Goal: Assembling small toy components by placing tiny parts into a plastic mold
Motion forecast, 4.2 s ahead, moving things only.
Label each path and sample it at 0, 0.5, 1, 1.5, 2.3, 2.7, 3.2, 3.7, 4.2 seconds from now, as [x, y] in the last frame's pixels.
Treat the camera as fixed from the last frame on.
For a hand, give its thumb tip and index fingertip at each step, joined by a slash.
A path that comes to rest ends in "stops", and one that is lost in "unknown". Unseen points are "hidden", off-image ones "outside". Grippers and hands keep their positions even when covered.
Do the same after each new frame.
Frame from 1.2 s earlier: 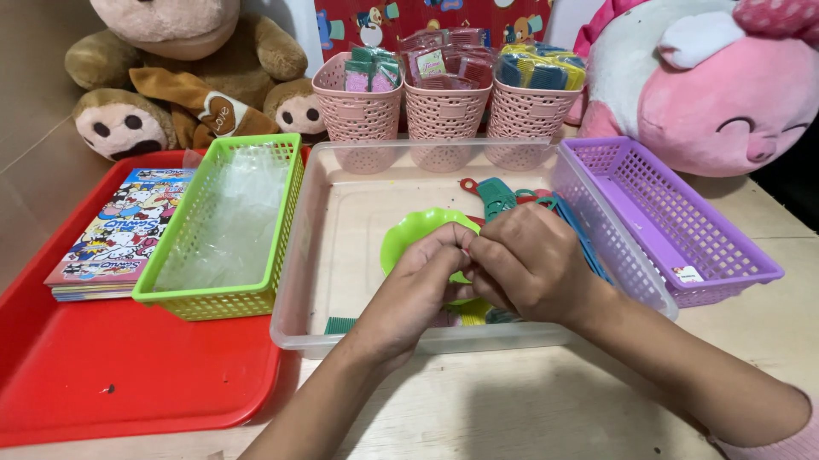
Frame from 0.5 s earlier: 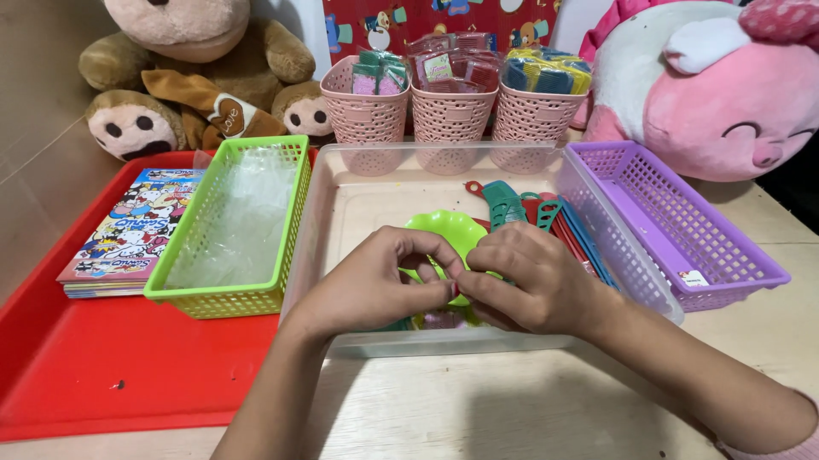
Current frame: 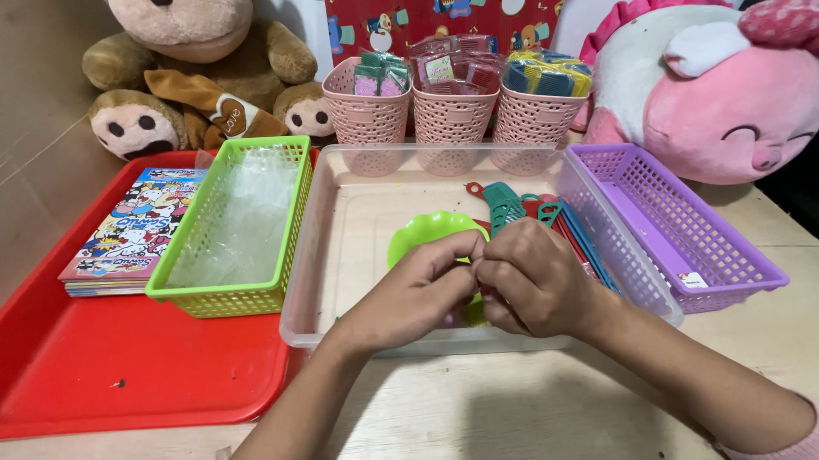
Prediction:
tiny gold metal parts: [466, 282] [474, 282] [466, 274] [489, 262] [485, 255] [483, 251] [468, 241] [452, 273] [466, 268]
left hand: [473, 277]/[483, 283] [474, 296]/[478, 283] [464, 284]/[478, 280] [480, 259]/[494, 262] [391, 185]/[397, 185] [477, 248]/[478, 239] [459, 241]/[465, 244] [441, 276]/[447, 272] [419, 212]/[419, 209]
right hand: [483, 287]/[476, 273] [489, 290]/[483, 281] [480, 284]/[473, 271] [498, 273]/[498, 267] [496, 294]/[494, 283] [488, 247]/[489, 247] [474, 242]/[478, 241] [458, 269]/[457, 269] [474, 266]/[473, 263]

